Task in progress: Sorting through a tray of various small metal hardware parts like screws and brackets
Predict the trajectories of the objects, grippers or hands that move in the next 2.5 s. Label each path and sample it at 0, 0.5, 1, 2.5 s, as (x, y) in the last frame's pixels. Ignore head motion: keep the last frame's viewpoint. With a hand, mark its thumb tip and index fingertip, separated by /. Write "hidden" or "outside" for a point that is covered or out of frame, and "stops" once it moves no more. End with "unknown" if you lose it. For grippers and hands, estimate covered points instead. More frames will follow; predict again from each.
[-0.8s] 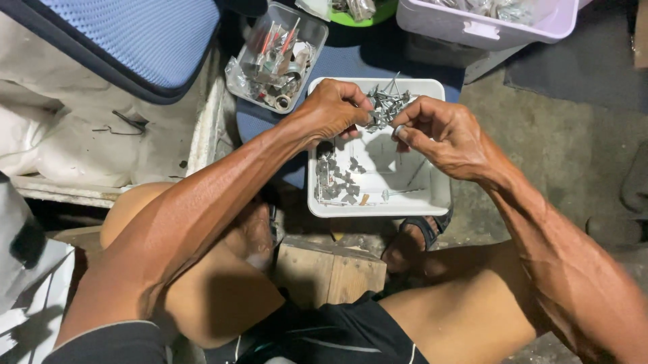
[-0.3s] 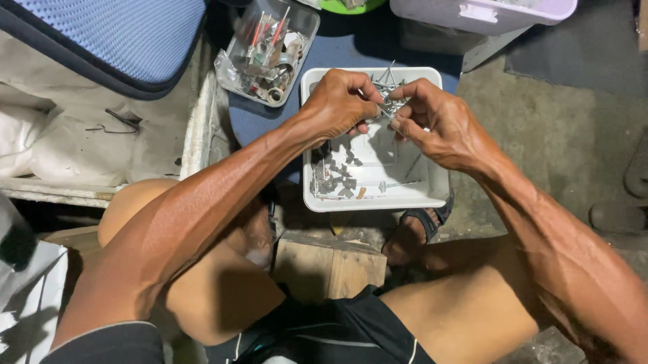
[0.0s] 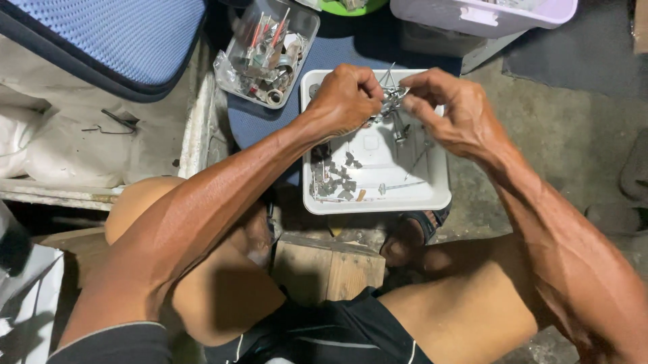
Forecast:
pile of silver roofing nails: (392, 101) (382, 100) (372, 110) (372, 110)
left hand: (380, 106)/(381, 105) (359, 101)/(363, 97) (339, 123)/(343, 123) (344, 96)/(341, 86)
right hand: (411, 100)/(406, 91) (403, 149)/(386, 105) (429, 109)/(420, 105) (385, 94)/(389, 104)

